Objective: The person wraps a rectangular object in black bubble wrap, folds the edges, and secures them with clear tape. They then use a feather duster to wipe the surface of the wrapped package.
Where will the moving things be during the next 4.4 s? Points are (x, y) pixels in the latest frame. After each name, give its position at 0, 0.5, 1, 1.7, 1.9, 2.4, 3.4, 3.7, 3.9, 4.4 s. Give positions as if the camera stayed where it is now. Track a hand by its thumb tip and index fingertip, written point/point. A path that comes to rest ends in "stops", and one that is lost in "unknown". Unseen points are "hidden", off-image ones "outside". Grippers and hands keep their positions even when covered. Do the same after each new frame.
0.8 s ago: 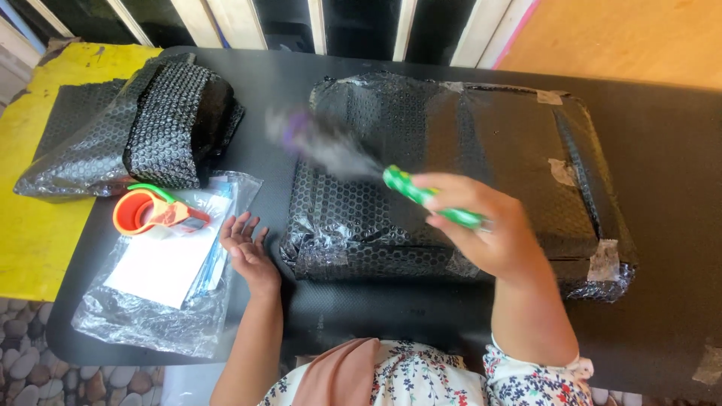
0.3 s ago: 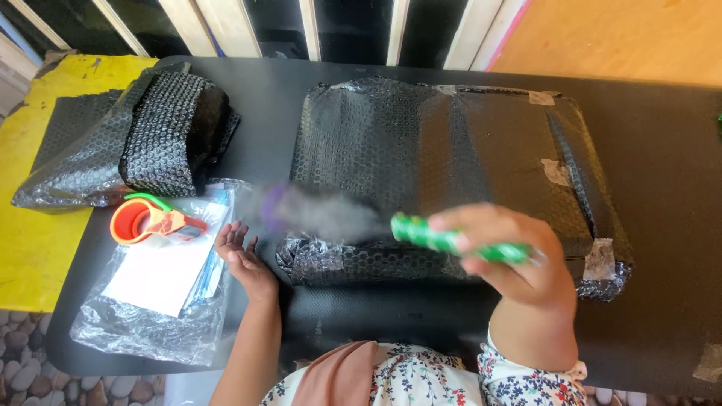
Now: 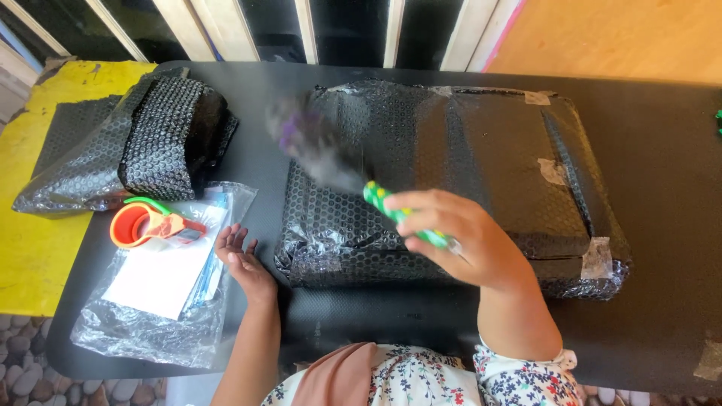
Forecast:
feather duster with green handle: (350, 178) (351, 158) (606, 182) (651, 297) (687, 343) (658, 302) (652, 319) (528, 296) (604, 316) (539, 283)
left hand: (231, 254)/(227, 230) (234, 261)/(229, 237) (270, 258)/(263, 226) (267, 259)/(270, 234) (267, 255)/(270, 231) (270, 255)/(272, 232) (278, 255)/(279, 232) stops
right hand: (407, 242)/(400, 234) (412, 201)/(408, 195) (613, 250)/(620, 241) (692, 402)/(695, 355) outside outside/(700, 355) outside (687, 319)/(674, 297) outside (692, 303)/(679, 291)

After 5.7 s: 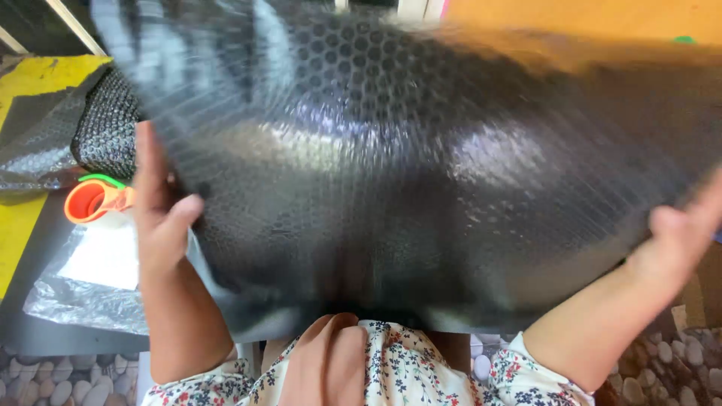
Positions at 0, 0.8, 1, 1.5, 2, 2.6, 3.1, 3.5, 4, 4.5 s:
feather duster with green handle: hidden (622, 210) (623, 203) (492, 115) (361, 80) (386, 81) (369, 79) (437, 170) (423, 173) (434, 107)
rectangular black bubble-wrapped package: (417, 169) (387, 152) (374, 149) stops
left hand: (195, 196)/(154, 133) (242, 207)/(233, 178) (231, 205)/(240, 181) (229, 206)/(237, 184) (197, 199)/(234, 179) (196, 198)/(230, 180) (204, 194)/(232, 181) (208, 193)/(233, 182) stops
right hand: (631, 203)/(697, 150) (555, 219)/(591, 200) (617, 250)/(651, 248) (505, 224)/(516, 186) (423, 143)/(423, 122) (455, 127)/(455, 123) (456, 126)/(454, 122) (546, 173)/(541, 173) (542, 168)/(535, 168) (550, 152)/(544, 152)

